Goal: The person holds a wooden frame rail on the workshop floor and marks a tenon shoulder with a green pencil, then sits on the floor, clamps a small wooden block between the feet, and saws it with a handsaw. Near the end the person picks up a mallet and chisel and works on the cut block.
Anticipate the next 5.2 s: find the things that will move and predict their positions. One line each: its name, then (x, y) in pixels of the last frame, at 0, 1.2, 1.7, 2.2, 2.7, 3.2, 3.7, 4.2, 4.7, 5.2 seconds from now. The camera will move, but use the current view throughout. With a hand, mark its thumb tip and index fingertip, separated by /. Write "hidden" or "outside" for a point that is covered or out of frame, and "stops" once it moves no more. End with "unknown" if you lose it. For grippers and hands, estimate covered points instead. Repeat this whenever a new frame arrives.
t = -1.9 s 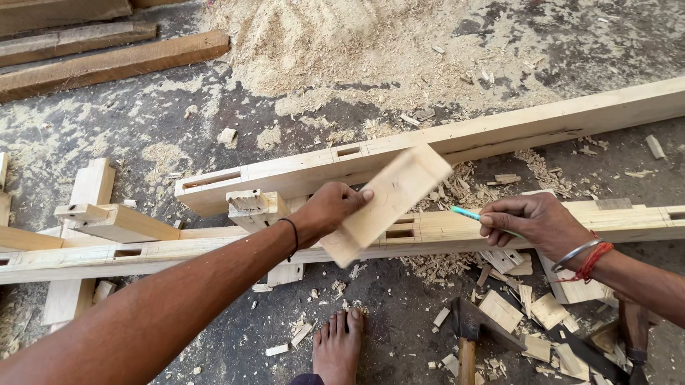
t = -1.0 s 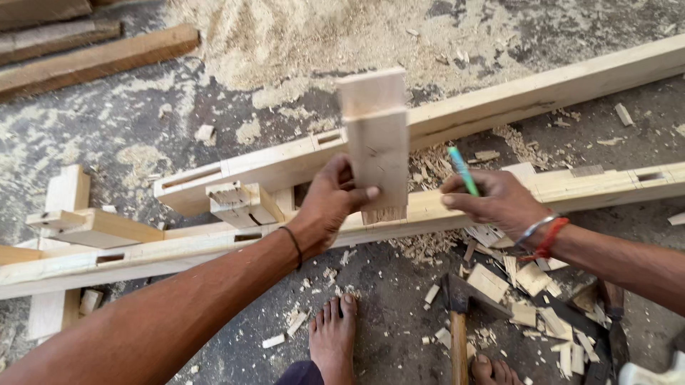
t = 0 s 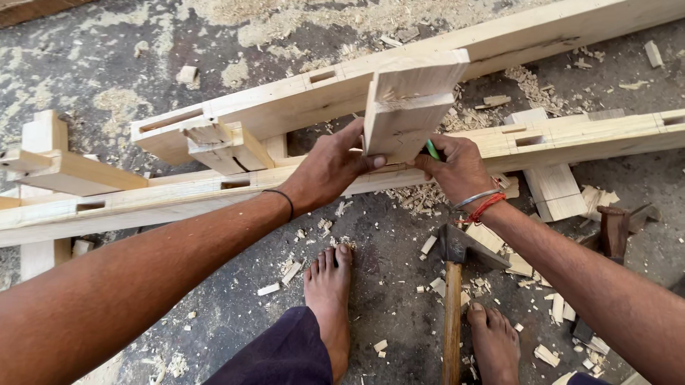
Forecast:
short wooden block with tenons: (410, 110) (430, 139) (443, 147) (452, 150) (446, 150) (449, 152) (456, 153) (453, 152) (448, 147) (444, 147)
green pencil: (432, 150) (505, 201) (480, 230) (486, 234) (479, 234) (476, 239) (450, 245) (448, 246) (442, 239) (437, 235)
left hand: (382, 162)/(383, 132) (413, 192)/(413, 158) (421, 206)/(418, 170) (430, 208)/(426, 173) (425, 208)/(419, 173) (424, 210)/(420, 173) (429, 214)/(421, 174) (427, 215)/(420, 174) (420, 209)/(415, 173) (416, 207)/(414, 170)
right hand: (413, 162)/(411, 158) (477, 191)/(460, 199) (454, 224)/(447, 209) (460, 229)/(455, 213) (455, 231)/(450, 215) (446, 231)/(443, 222) (433, 242)/(422, 223) (430, 243)/(419, 225) (426, 235)/(416, 218) (421, 236)/(411, 216)

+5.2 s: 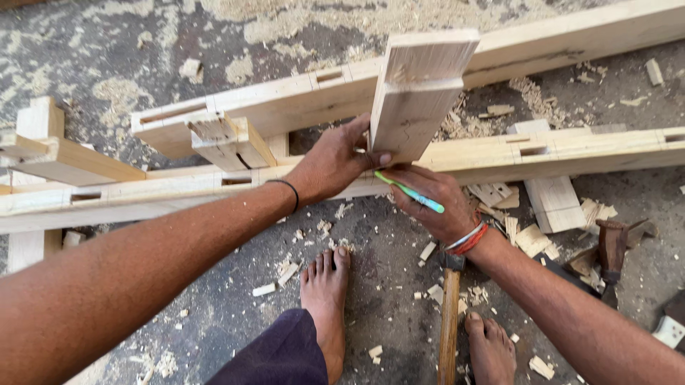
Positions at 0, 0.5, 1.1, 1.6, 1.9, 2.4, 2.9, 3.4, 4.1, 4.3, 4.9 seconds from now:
short wooden block with tenons: (420, 98) (414, 100) (406, 70) (427, 56) (434, 59) (422, 79) (418, 79) (415, 81) (410, 83) stops
green pencil: (410, 191) (431, 187) (491, 83) (479, 51) (501, 58) (472, 70) (466, 69) (464, 73) (452, 105) stops
left hand: (389, 159)/(390, 125) (388, 156)/(388, 133) (406, 105)/(403, 118) (391, 27)/(404, 87) (380, 92)/(373, 82) (393, 109)/(395, 86) stops
right hand: (394, 192)/(386, 172) (408, 191)/(396, 180) (470, 102)/(458, 56) (452, 74)/(442, 25) (452, 73)/(453, 60) (444, 91)/(446, 81) (440, 91)/(438, 76) (437, 93)/(445, 83) (427, 112)/(423, 107) (426, 110)/(419, 107) (425, 110)/(418, 102)

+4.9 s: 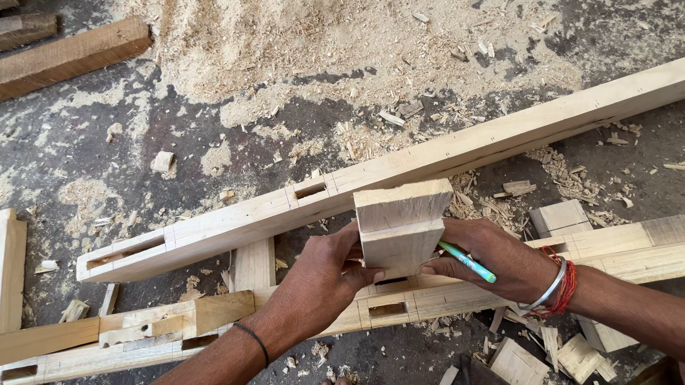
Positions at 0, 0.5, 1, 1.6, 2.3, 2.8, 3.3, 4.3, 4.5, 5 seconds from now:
short wooden block with tenons: (400, 229) (401, 230) (400, 229) (396, 232) (382, 225) (387, 224) (395, 224) stops
green pencil: (462, 258) (462, 259) (459, 259) (472, 248) (461, 238) (461, 238) (454, 252) (447, 264) stops
long wooden frame rail with crosspieces: (422, 280) (422, 280) (422, 280) (426, 272) (429, 264) (426, 267) (415, 287) stops
left hand: (379, 275)/(382, 236) (379, 274)/(381, 232) (380, 274)/(382, 236) (375, 276)/(379, 237) (368, 270)/(361, 250) (372, 266)/(365, 237) (371, 272)/(370, 229) (371, 275)/(368, 239) (372, 275)/(367, 239) (371, 273)/(368, 227)
right hand: (426, 271)/(415, 246) (428, 271)/(413, 247) (425, 271)/(411, 247) (452, 272)/(437, 248) (442, 264)/(440, 254) (443, 265)/(440, 252) (423, 267)/(426, 254) (416, 268)/(405, 249) (416, 268)/(407, 249) (415, 268)/(410, 252)

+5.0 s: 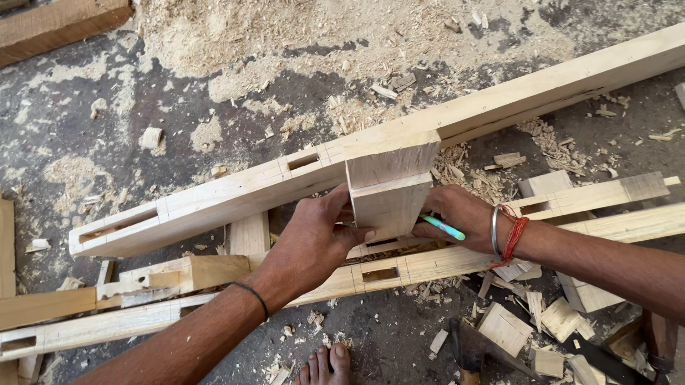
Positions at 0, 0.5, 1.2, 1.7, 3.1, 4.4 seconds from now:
green pencil: (441, 226) (458, 214) (449, 253) (443, 254) (446, 249) (411, 260)
right hand: (411, 231)/(406, 217) (427, 215)/(432, 226) (434, 258)/(423, 243) (427, 258)/(417, 245) (428, 254)/(421, 242) (403, 268)/(388, 247)

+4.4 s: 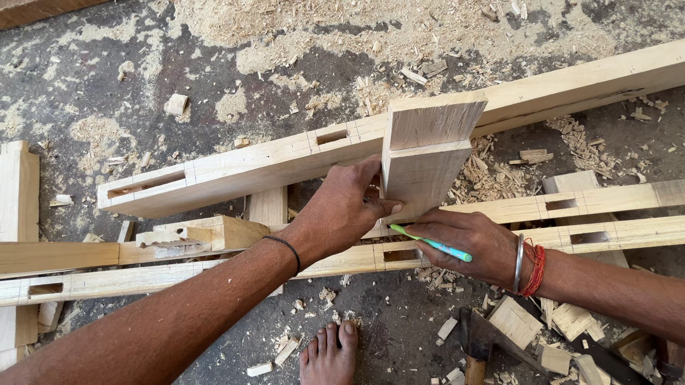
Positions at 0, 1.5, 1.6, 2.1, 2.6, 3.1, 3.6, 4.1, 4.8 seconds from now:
short wooden block with tenons: (426, 157) (425, 153) (426, 153) (426, 154) (424, 154) (423, 153) (421, 154) (411, 171) outside
green pencil: (431, 243) (429, 241) (428, 241) (424, 243) (423, 243) (421, 243) (425, 237) (606, 344) outside
left hand: (400, 206)/(394, 178) (398, 204)/(392, 178) (399, 204)/(391, 175) (397, 204)/(390, 176) (396, 204)/(384, 179) (396, 204)/(385, 178) (395, 203)/(383, 177) (380, 217)/(387, 186) outside
right hand: (423, 250)/(410, 229) (423, 246)/(408, 224) (422, 247)/(408, 224) (418, 248)/(408, 226) (417, 248)/(408, 226) (415, 243)/(408, 227) (415, 240)/(411, 230) (537, 285)/(494, 260) outside

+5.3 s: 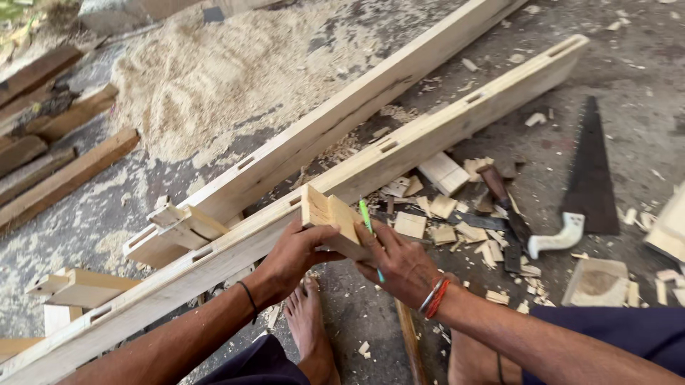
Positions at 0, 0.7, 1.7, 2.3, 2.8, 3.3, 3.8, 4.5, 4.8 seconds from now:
short wooden block with tenons: (337, 222) (331, 205) (333, 249) (389, 207) (509, 205) (542, 258) (543, 266) (530, 258) (532, 258)
green pencil: (371, 237) (454, 201) (469, 280) (469, 280) (469, 280) (469, 280) hidden hidden hidden
handsaw with white handle: (589, 182) (589, 182) (578, 187) outside outside outside (655, 345) (597, 330) (593, 331)
left hand: (331, 227)/(333, 220) (318, 187)/(318, 184) (328, 231)/(329, 224) (384, 172)/(389, 173) (513, 173)/(520, 170) (570, 221)/(571, 226) (583, 227)/(581, 228) (560, 208)/(546, 211) (563, 209)/(552, 212)
right hand: (359, 267)/(360, 222) (449, 204)/(457, 226) (543, 197)/(548, 221) outside outside outside outside outside outside

